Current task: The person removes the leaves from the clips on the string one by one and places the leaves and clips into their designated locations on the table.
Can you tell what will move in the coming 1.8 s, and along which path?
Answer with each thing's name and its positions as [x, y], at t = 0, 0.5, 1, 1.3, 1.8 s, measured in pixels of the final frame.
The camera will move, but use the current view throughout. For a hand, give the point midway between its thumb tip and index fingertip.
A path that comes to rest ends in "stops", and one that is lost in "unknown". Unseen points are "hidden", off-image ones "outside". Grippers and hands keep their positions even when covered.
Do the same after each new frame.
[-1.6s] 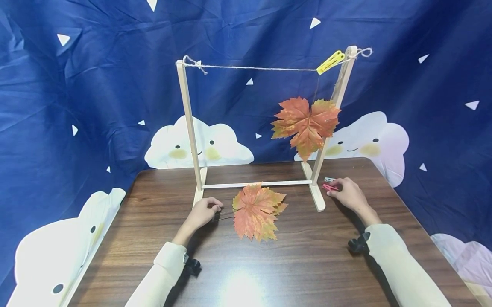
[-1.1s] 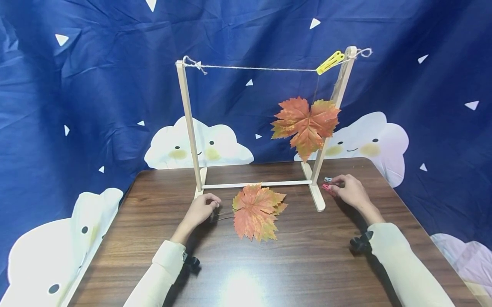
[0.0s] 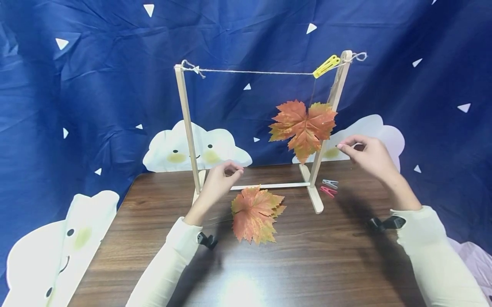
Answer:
left hand: [247, 171] [263, 148] [275, 134] [282, 124] [291, 109]
right hand: [345, 146] [340, 129] [334, 115] [333, 105] [329, 86]

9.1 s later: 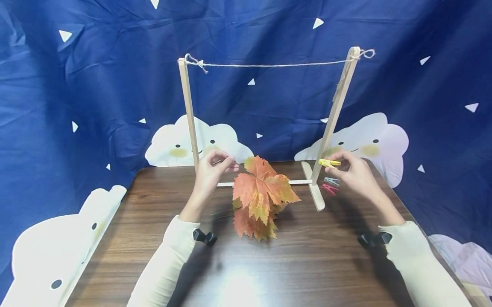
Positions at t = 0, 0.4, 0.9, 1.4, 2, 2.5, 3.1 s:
orange maple leaf: [263, 188] [264, 192] [261, 202] [262, 206] [263, 212] [261, 215] [261, 216]
yellow clothespin: [330, 163] [332, 174] [343, 181] [351, 184] [352, 189] stops
left hand: [238, 158] [236, 170] [230, 183] [230, 192] [236, 204] [234, 215] [233, 221]
right hand: [333, 165] [337, 175] [346, 182] [355, 185] [357, 191] stops

